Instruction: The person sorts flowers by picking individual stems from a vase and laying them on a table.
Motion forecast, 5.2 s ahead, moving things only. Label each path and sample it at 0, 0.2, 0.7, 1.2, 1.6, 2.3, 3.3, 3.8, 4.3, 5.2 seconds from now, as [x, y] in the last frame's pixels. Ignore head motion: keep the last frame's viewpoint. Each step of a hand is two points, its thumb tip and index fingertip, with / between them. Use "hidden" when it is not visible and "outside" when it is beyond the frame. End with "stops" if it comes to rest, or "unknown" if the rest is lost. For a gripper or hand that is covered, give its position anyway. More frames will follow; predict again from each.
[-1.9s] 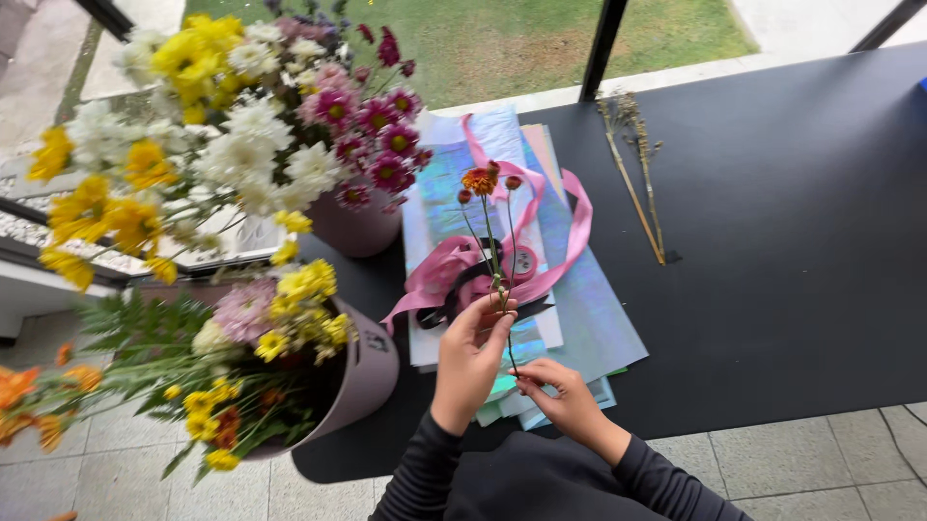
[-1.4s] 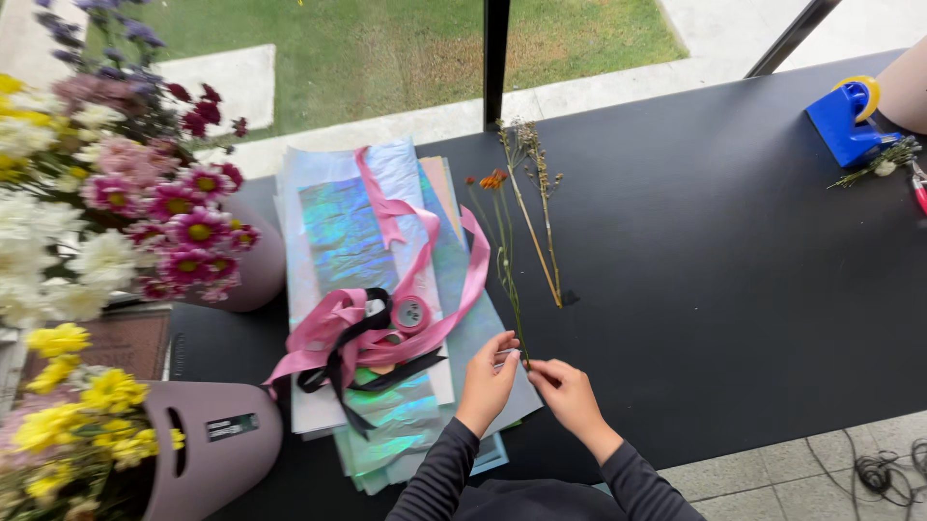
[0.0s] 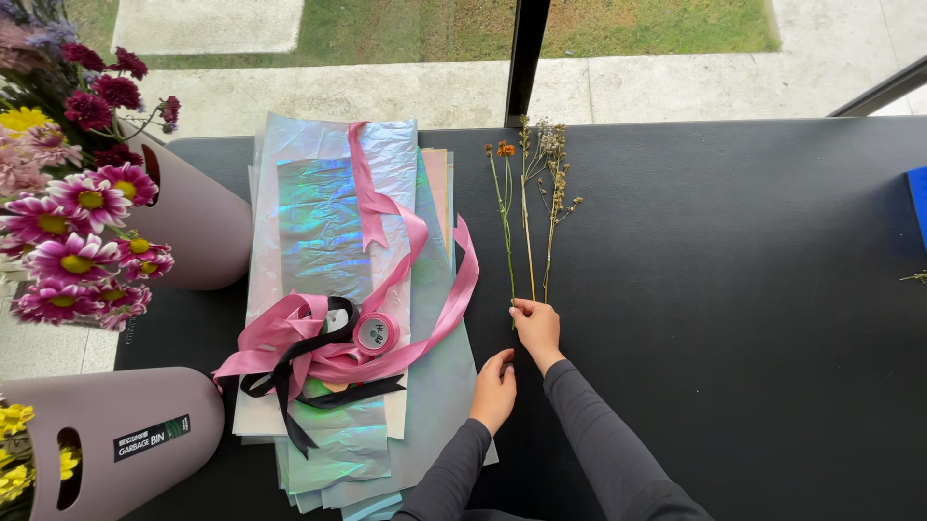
yellow stem with many small blooms: [12, 466] [12, 466] [12, 466] [12, 466] [12, 466] [12, 466] [88, 399] [45, 437] [3, 490] outside
left hand: [508, 368]/[512, 351] [502, 380]/[507, 362] [492, 418]/[469, 381] [469, 436]/[445, 401] [405, 415]/[438, 386] outside [99, 452]/[97, 438] [62, 461]/[64, 450] [9, 517]/[4, 487] outside
right hand: [513, 310]/[513, 300] [509, 309]/[512, 300] [502, 325]/[513, 309] [510, 337]/[518, 320] [490, 342]/[445, 343] [116, 496]/[70, 491] [47, 480]/[42, 428] [53, 491]/[62, 429] outside outside

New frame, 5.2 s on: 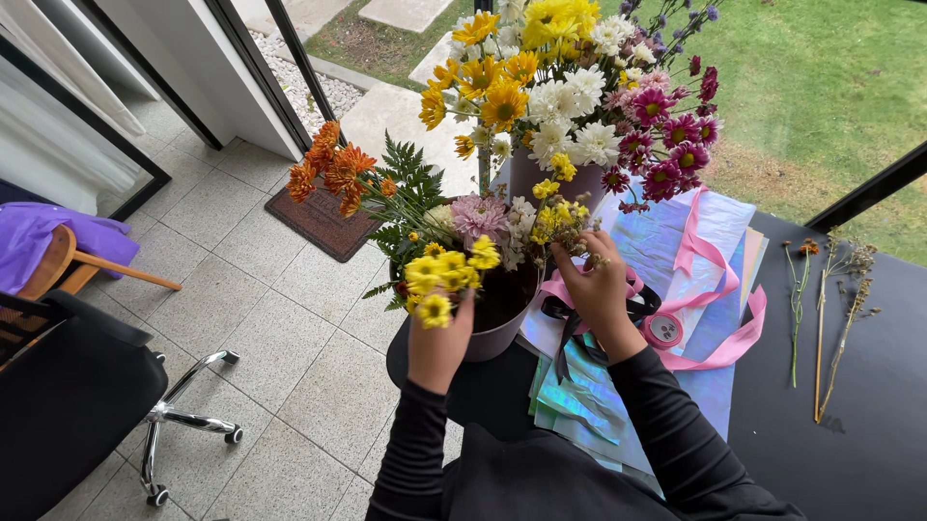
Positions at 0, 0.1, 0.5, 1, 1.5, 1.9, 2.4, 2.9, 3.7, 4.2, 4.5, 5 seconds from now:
yellow stem with many small blooms: [450, 287] [430, 296] [329, 343] [326, 361] [326, 367] [327, 368] [325, 371] [335, 367] [343, 364] [354, 363] [359, 358] [367, 349]
left hand: [469, 287]/[454, 275] [448, 300]/[431, 283] [346, 343]/[342, 334] [332, 362]/[333, 350] [336, 371]/[334, 360] [337, 373]/[331, 359] [338, 375]/[330, 362] [348, 373]/[343, 361] [357, 369]/[349, 356] [366, 368]/[361, 356] [371, 364]/[369, 354] [386, 353]/[385, 347]
right hand: [555, 246]/[565, 244] [556, 248]/[567, 246] [557, 273]/[586, 240] [494, 358]/[512, 304] [479, 353]/[489, 299] [491, 339]/[495, 293] [539, 248]/[539, 219] [531, 242]/[524, 223] [477, 339]/[490, 285] [488, 326]/[503, 276] [490, 326]/[510, 274] [494, 320]/[502, 273]

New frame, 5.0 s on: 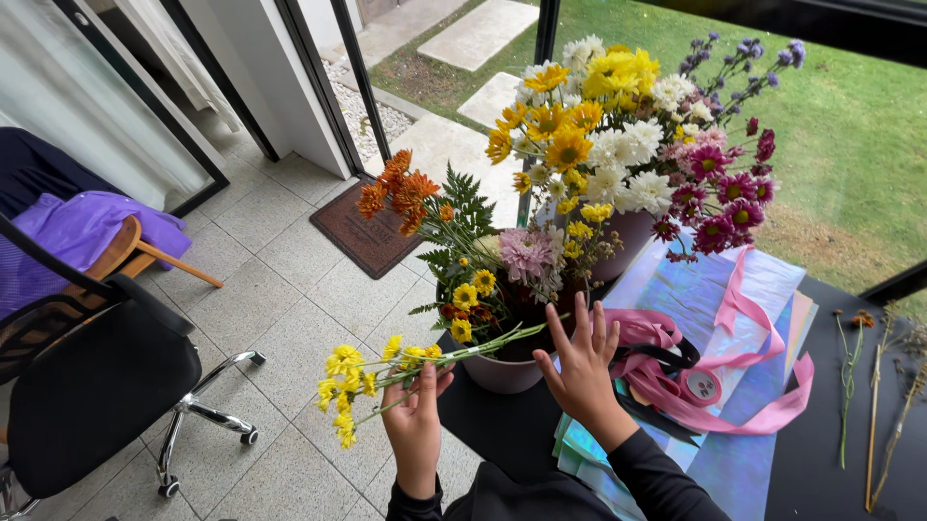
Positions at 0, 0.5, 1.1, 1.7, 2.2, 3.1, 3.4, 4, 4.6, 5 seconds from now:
yellow stem with many small blooms: [413, 366] [416, 347] [421, 336] [425, 323] [419, 315] [555, 270] [687, 303] [842, 409] outside outside
left hand: [430, 372]/[428, 366] [427, 352]/[427, 348] [430, 342]/[429, 338] [473, 333]/[455, 302] [469, 313]/[448, 288] [611, 316]/[582, 281] [762, 380]/[753, 346] outside/[925, 485] outside outside
right hand: [536, 353]/[549, 308] [534, 346]/[558, 299] [531, 335]/[538, 303] [534, 341]/[529, 336] [524, 344]/[542, 304] [600, 395]/[586, 379] [698, 449]/[678, 433] outside outside outside

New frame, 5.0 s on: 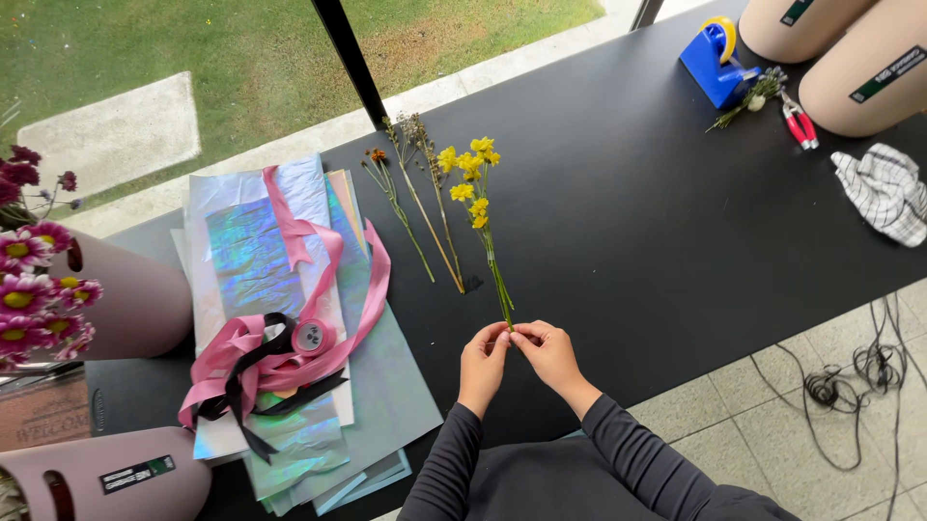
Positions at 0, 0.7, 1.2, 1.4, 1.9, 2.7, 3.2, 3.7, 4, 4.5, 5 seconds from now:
yellow stem with many small blooms: [487, 234] [496, 171] [493, 170] stops
left hand: [506, 335]/[509, 324] [542, 317]/[535, 309] [544, 303]/[539, 294] [544, 306]/[543, 297] [544, 308]/[545, 300] [542, 314]/[542, 304] [540, 313]/[543, 315] [539, 318]/[541, 323] [524, 345]/[527, 346] [388, 464]/[385, 453] outside
right hand: [513, 336]/[510, 329] [526, 238]/[522, 242] [516, 221]/[515, 226] [513, 223]/[513, 224] [514, 214]/[523, 224] [630, 221]/[591, 227] [632, 224]/[624, 229] [639, 234]/[652, 257] [590, 235]/[543, 276] [452, 330]/[421, 358] [261, 486]/outside

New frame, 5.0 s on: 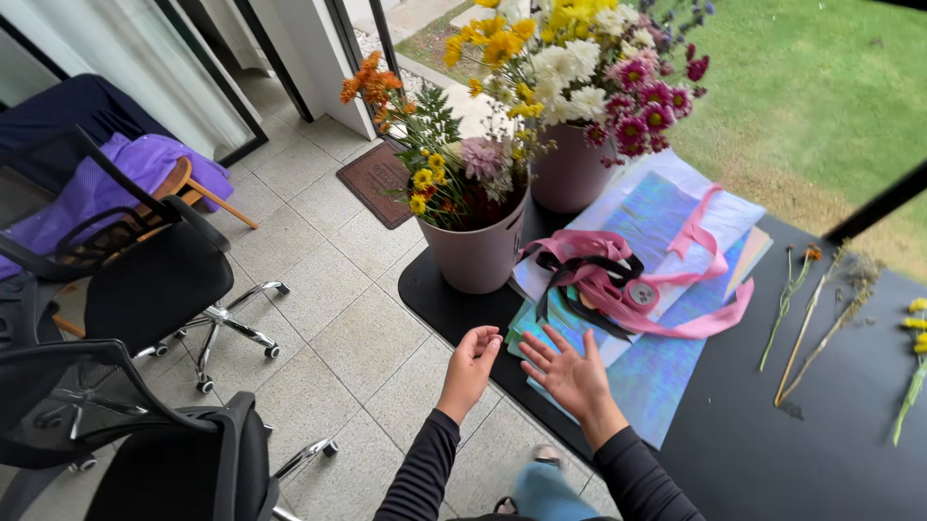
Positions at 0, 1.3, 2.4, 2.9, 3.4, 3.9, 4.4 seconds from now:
long yellow daisy stem: [429, 185] [431, 209] [458, 170] [367, 158] [366, 164] [354, 167] [348, 172]
left hand: [495, 341]/[497, 330] [470, 221]/[464, 235] [465, 179]/[465, 173] [396, 162]/[399, 157] [396, 169]/[402, 163] [390, 167]/[384, 166] [387, 171]/[379, 171]
right hand: [593, 330]/[545, 326] [478, 221]/[470, 214] [474, 171]/[478, 170] [479, 228]/[498, 194] [448, 239]/[488, 201] [452, 236]/[482, 202] [445, 221]/[487, 189]

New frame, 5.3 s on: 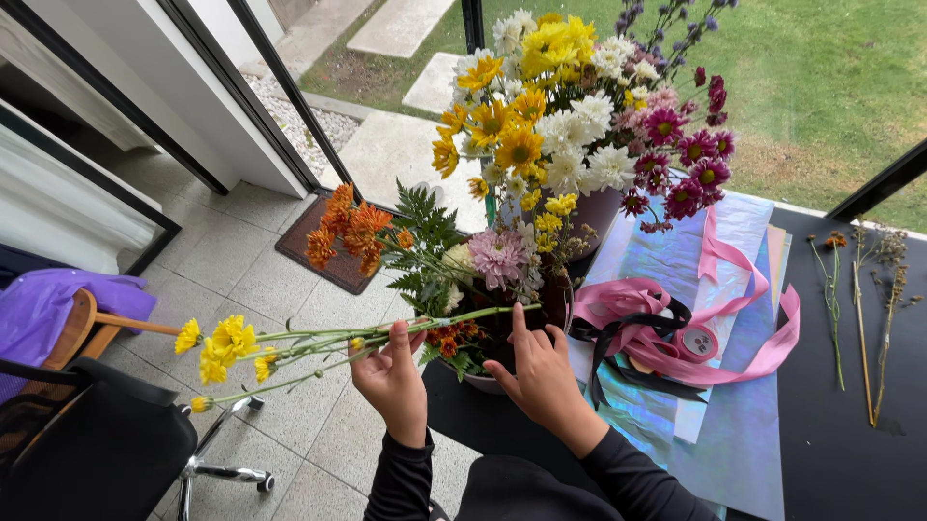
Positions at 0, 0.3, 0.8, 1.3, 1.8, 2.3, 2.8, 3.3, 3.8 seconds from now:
long yellow daisy stem: [348, 337] [345, 334] [360, 338] [363, 339] [365, 336] [370, 329] [369, 333] [366, 329] [365, 343]
left hand: [399, 327]/[392, 333] [398, 326]/[387, 332] [417, 320]/[423, 306] [399, 323]/[410, 316] [417, 324]/[427, 309] [445, 329]/[451, 323] [427, 327]/[434, 321] [440, 331]/[437, 323] [430, 332]/[435, 319]
right hand: [486, 365]/[518, 307] [486, 360]/[515, 305] [492, 357]/[513, 307] [496, 359]/[532, 306] [516, 331]/[512, 320] [517, 334]/[507, 308] [503, 346]/[506, 310] [507, 349]/[500, 321] [503, 353]/[523, 304]

